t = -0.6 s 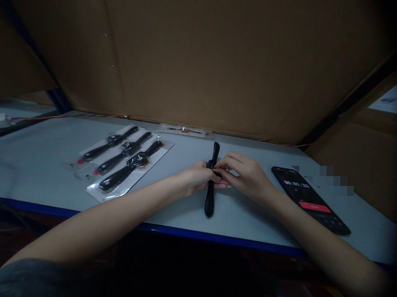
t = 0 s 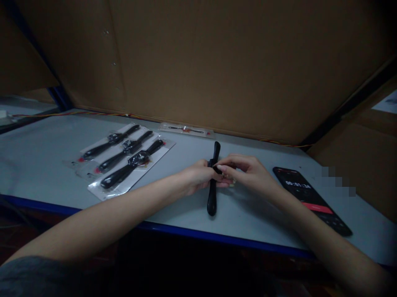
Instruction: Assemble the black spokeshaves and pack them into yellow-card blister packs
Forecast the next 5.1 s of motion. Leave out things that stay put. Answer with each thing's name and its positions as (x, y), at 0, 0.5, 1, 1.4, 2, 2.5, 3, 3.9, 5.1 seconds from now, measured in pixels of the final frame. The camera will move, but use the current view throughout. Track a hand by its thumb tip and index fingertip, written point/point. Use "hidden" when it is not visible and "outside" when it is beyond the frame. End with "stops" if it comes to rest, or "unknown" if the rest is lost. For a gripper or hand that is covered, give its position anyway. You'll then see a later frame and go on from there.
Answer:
left hand: (227, 181)/(231, 175) (226, 183)/(232, 177) (226, 182)/(231, 175) (227, 184)/(230, 176) (227, 184)/(231, 177) (225, 184)/(229, 178) (224, 189)/(232, 185) (225, 186)/(232, 183) (226, 185)/(231, 180)
right hand: (221, 169)/(216, 170) (222, 169)/(222, 168) (223, 171)/(219, 169) (221, 173)/(216, 168) (219, 172)/(221, 172) (225, 171)/(218, 174) (228, 177)/(219, 179) (222, 174)/(220, 174) (221, 174)/(220, 168)

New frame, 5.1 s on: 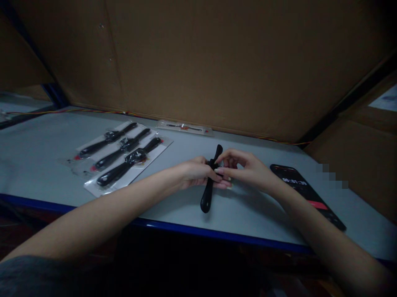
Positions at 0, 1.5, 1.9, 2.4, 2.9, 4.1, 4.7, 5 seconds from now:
left hand: (223, 182)/(228, 177) (221, 180)/(228, 175) (225, 187)/(229, 183) (222, 181)/(228, 176) (226, 189)/(229, 183) (227, 179)/(218, 162) stops
right hand: (219, 171)/(218, 165) (220, 172)/(217, 167) (218, 174)/(227, 179) (220, 173)/(218, 166) (219, 175)/(229, 177) (217, 165)/(227, 173) (224, 167)/(217, 161) (223, 167)/(217, 165)

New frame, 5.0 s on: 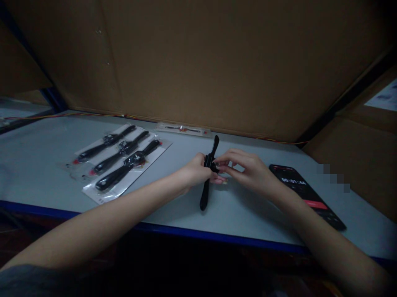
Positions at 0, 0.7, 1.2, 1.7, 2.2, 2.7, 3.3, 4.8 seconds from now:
left hand: (222, 179)/(218, 165) (221, 183)/(222, 171) (223, 181)/(217, 164) (220, 182)/(222, 172) (221, 182)/(225, 174) stops
right hand: (222, 168)/(216, 167) (220, 171)/(214, 171) (219, 167)/(223, 174) (222, 174)/(214, 172) (226, 175)/(214, 171) (219, 167)/(214, 162) (217, 169)/(224, 178) (223, 170)/(220, 169)

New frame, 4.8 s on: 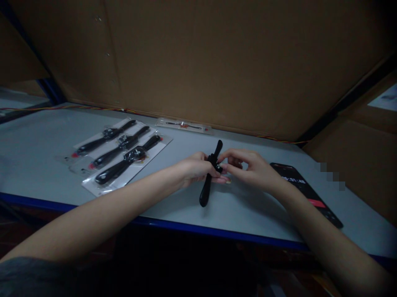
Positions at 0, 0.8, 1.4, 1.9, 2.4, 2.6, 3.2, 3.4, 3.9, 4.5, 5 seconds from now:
black spokeshave: (212, 167) (213, 166) (214, 167) (214, 167) (212, 168) (213, 166) (211, 166) (209, 163) (201, 163) (198, 159) (209, 152)
clear plastic blister shell: (185, 125) (185, 125) (185, 125) (185, 125) (185, 125) (185, 125) (185, 125) (185, 125) (176, 123) (175, 108) (206, 155)
left hand: (223, 179)/(227, 170) (225, 180)/(221, 164) (226, 181)/(221, 164) (226, 180)/(227, 166) (224, 185)/(222, 172) (224, 182)/(217, 162) (218, 181)/(216, 161) (216, 174)/(221, 161) (205, 150)/(213, 158) (194, 139)/(209, 152) (210, 137)/(226, 146)
right hand: (224, 167)/(220, 166) (218, 166)/(227, 175) (220, 168)/(226, 173) (223, 168)/(227, 164) (217, 166)/(222, 176) (217, 160)/(223, 176) (218, 171)/(223, 176) (224, 135)/(224, 139) (181, 128)/(183, 123) (186, 120)/(186, 105) (225, 158)/(204, 140)

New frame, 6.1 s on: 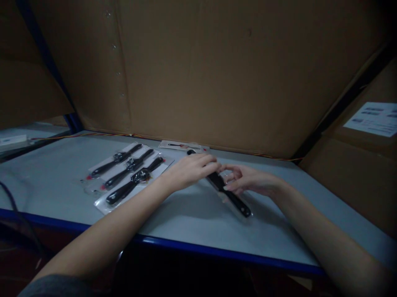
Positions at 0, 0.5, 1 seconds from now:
black spokeshave: (216, 180) (215, 165) (193, 174)
clear plastic blister shell: (221, 185) (217, 169) (195, 178)
left hand: (212, 173)/(224, 173) (199, 152)/(193, 144) (200, 167)/(201, 166)
right hand: (229, 190)/(214, 173) (219, 173)/(215, 161) (203, 150)/(203, 147)

